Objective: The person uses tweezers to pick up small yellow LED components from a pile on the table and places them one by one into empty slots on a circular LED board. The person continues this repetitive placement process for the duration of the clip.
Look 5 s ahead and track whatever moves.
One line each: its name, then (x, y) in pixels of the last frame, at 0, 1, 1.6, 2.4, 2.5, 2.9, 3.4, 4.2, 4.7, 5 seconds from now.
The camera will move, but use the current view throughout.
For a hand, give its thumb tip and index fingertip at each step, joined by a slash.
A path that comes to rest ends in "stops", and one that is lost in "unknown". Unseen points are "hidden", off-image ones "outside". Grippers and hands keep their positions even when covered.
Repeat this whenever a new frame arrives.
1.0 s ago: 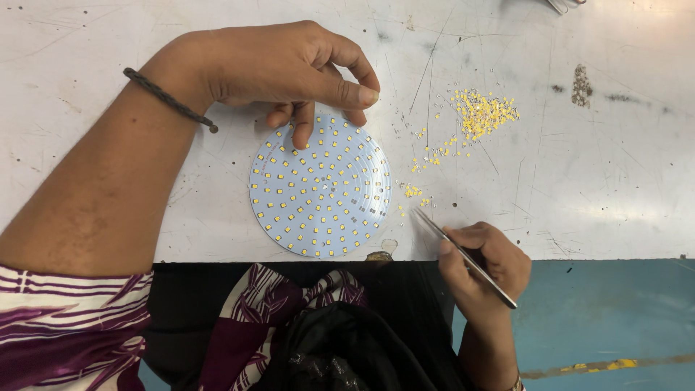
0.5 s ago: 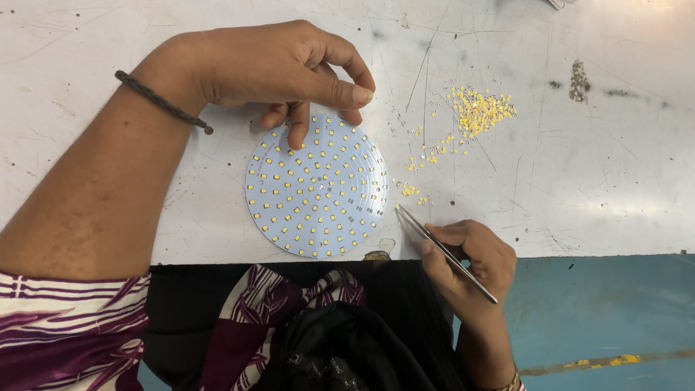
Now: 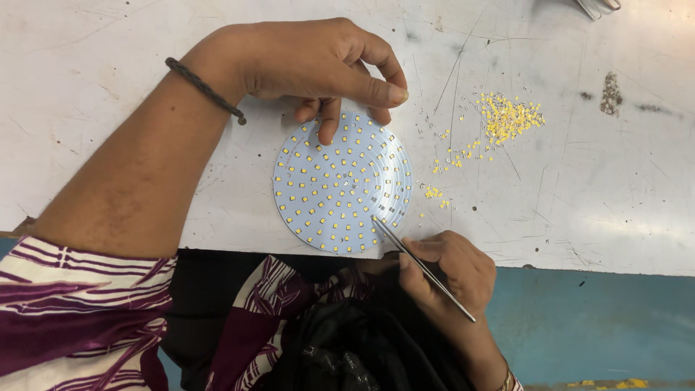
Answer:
metal tweezers: (425, 269) (474, 268) (467, 264) (438, 229) (447, 232) (470, 232) (469, 233) (442, 250) (435, 250) (491, 235)
small yellow LED chip: (421, 215) (421, 215) (408, 216) (373, 200) (372, 202) (366, 210) (366, 210) hidden hidden hidden
right hand: (401, 250)/(414, 247) (453, 247)/(466, 247) (442, 246)/(448, 239) (416, 230)/(420, 216) (425, 229)/(429, 216) (447, 221)/(454, 210) (445, 225)/(450, 213) (422, 240)/(427, 233) (413, 244)/(421, 233) (468, 220)/(472, 214)

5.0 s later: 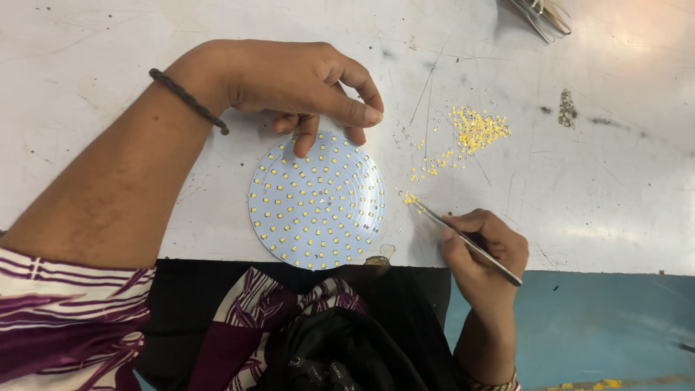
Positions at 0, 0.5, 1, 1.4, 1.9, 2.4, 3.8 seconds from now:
metal tweezers: (465, 241) (453, 238) (423, 259) (456, 253) (437, 255) (436, 252) (453, 253)
small yellow LED chip: hidden (403, 196) (365, 226) hidden hidden hidden hidden
right hand: (444, 228)/(447, 222) (434, 226)/(439, 218) (396, 251)/(407, 243) (431, 242)/(436, 235) (412, 250)/(419, 238) (412, 249)/(417, 237) (427, 250)/(433, 241)

